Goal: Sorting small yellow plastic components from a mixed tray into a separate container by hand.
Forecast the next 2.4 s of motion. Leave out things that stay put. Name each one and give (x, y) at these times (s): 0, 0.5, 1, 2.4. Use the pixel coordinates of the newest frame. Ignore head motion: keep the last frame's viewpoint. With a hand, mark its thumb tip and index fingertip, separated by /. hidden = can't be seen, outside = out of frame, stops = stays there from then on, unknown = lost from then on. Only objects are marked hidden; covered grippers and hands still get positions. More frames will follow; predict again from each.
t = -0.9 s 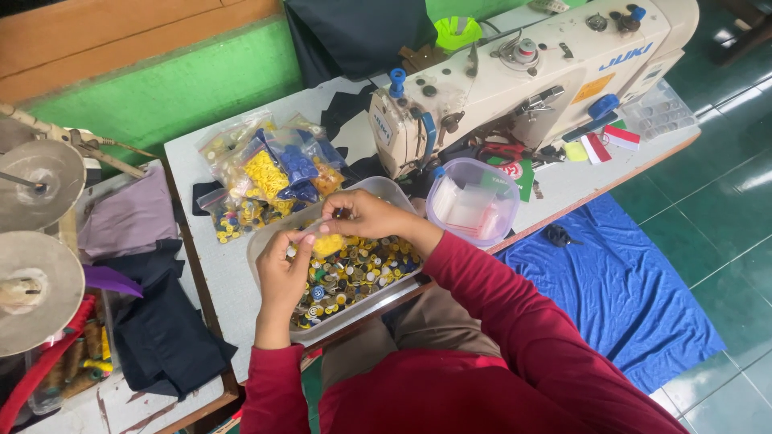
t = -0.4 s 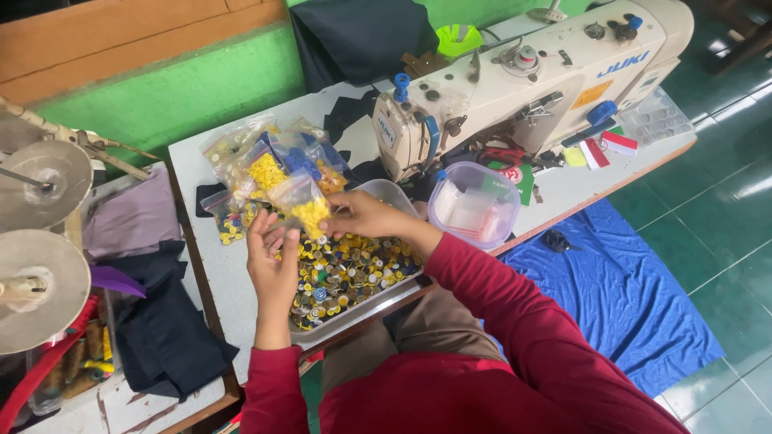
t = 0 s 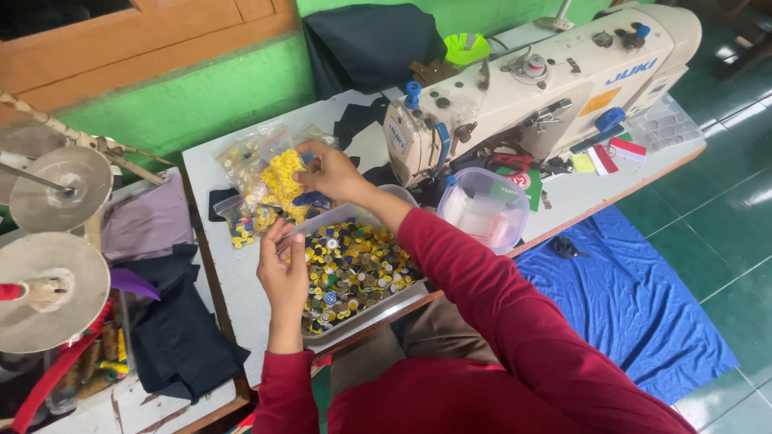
left hand: (297, 238)/(280, 222) (304, 237)/(292, 223) (298, 237)/(292, 224) (312, 245)/(306, 234)
right hand: (293, 179)/(297, 152) (299, 175)/(295, 163) (353, 239)/(347, 233) (468, 201)/(471, 198)

